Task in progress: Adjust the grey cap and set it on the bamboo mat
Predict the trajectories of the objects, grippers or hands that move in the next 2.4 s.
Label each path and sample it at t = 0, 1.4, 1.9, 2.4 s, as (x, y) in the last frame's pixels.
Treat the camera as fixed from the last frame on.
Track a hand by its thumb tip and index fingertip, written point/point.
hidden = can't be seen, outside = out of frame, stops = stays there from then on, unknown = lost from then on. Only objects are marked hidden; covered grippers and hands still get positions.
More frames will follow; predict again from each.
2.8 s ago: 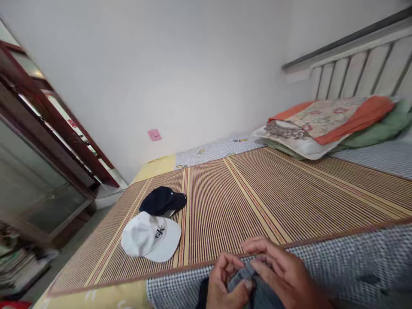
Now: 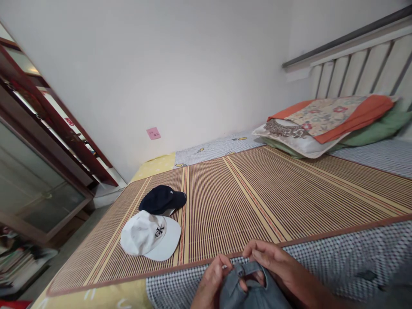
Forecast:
left hand: (219, 263)/(231, 272) (225, 282)/(234, 285) (226, 305)/(228, 282) (215, 283)/(221, 271)
right hand: (249, 248)/(245, 260) (249, 248)/(248, 256) (255, 246)/(252, 255) (260, 250)/(258, 255)

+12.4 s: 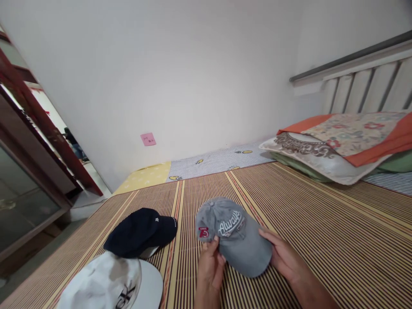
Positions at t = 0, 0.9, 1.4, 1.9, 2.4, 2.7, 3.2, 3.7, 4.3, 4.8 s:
grey baseball cap: (233, 235) (246, 260) (248, 263) (249, 265) (253, 268) (253, 269) (253, 268) (252, 269) (258, 272) (255, 266)
left hand: (218, 236)/(216, 230) (223, 238)/(227, 235) (225, 244)/(228, 239) (228, 248)/(230, 242) (229, 239)/(234, 239) (228, 239)/(234, 238) (221, 242)/(226, 242) unknown
right hand: (256, 230)/(255, 227) (254, 233)/(255, 241) (249, 227)/(245, 226) (245, 236)/(234, 231) (249, 238)/(238, 234) (250, 236)/(240, 231) (247, 229)/(239, 228) (243, 228)/(233, 224) (242, 225)/(233, 221) (261, 230)/(259, 239)

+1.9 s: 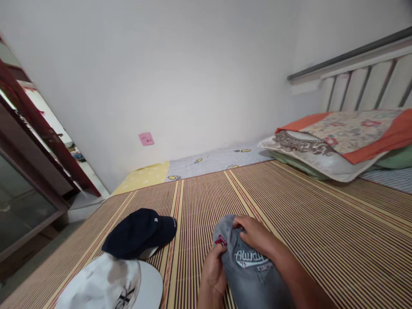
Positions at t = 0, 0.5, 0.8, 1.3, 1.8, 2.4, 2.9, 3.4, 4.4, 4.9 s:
grey baseball cap: (250, 264) (253, 266) (254, 267) (254, 267) (252, 267) (259, 271) (256, 265) (256, 265) (254, 264) (251, 253)
left hand: (229, 247)/(230, 241) (229, 238)/(234, 238) (229, 237)/(235, 237) (221, 241)/(227, 241) unknown
right hand: (245, 235)/(234, 230) (250, 237)/(238, 233) (251, 235)/(240, 230) (247, 227)/(239, 227) (243, 226)/(234, 223) (242, 224)/(234, 219) (261, 229)/(259, 237) (257, 230)/(250, 228) (264, 225)/(260, 226) unknown

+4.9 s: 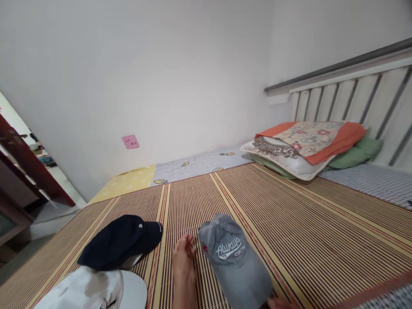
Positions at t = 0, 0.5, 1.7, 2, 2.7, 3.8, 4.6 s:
grey baseball cap: (233, 250) (230, 242) (243, 187) hidden hidden (242, 187) (243, 187)
left hand: (185, 238)/(187, 235) (191, 238)/(192, 235) (198, 239)/(200, 237) stops

